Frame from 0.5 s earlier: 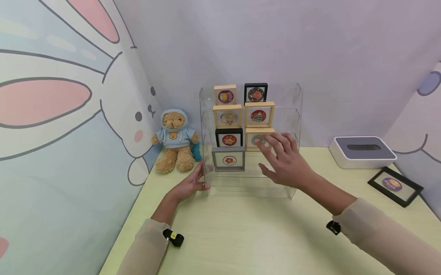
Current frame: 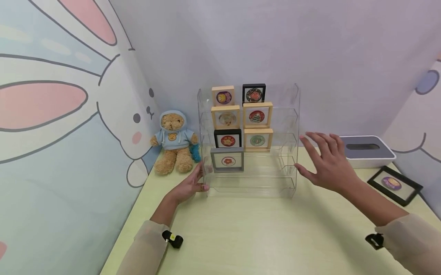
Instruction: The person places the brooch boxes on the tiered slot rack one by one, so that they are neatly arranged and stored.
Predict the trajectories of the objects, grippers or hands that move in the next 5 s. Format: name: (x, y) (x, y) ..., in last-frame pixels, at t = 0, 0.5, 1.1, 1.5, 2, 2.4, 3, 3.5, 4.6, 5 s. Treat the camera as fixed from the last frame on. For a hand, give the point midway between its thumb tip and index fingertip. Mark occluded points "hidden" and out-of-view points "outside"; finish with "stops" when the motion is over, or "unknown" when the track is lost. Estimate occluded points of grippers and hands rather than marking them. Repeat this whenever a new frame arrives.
black brooch box with purple badge: (394, 185) (394, 185) (394, 185) (394, 185) (393, 185) (393, 185) (389, 187) (382, 179) (331, 159) (307, 155)
right hand: (302, 152) (337, 161) (378, 175) (394, 181) (399, 183) (399, 182) (396, 183) (385, 179) (338, 159) (312, 155)

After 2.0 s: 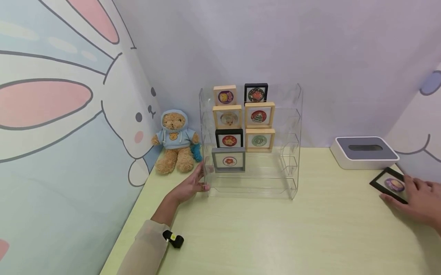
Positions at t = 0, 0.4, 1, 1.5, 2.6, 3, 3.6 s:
black brooch box with purple badge: (397, 186) (397, 187) (393, 189) (386, 181) (335, 159) (310, 155) hidden
right hand: (403, 185) (402, 184) (399, 185) (389, 181) (341, 160) (315, 156) unknown

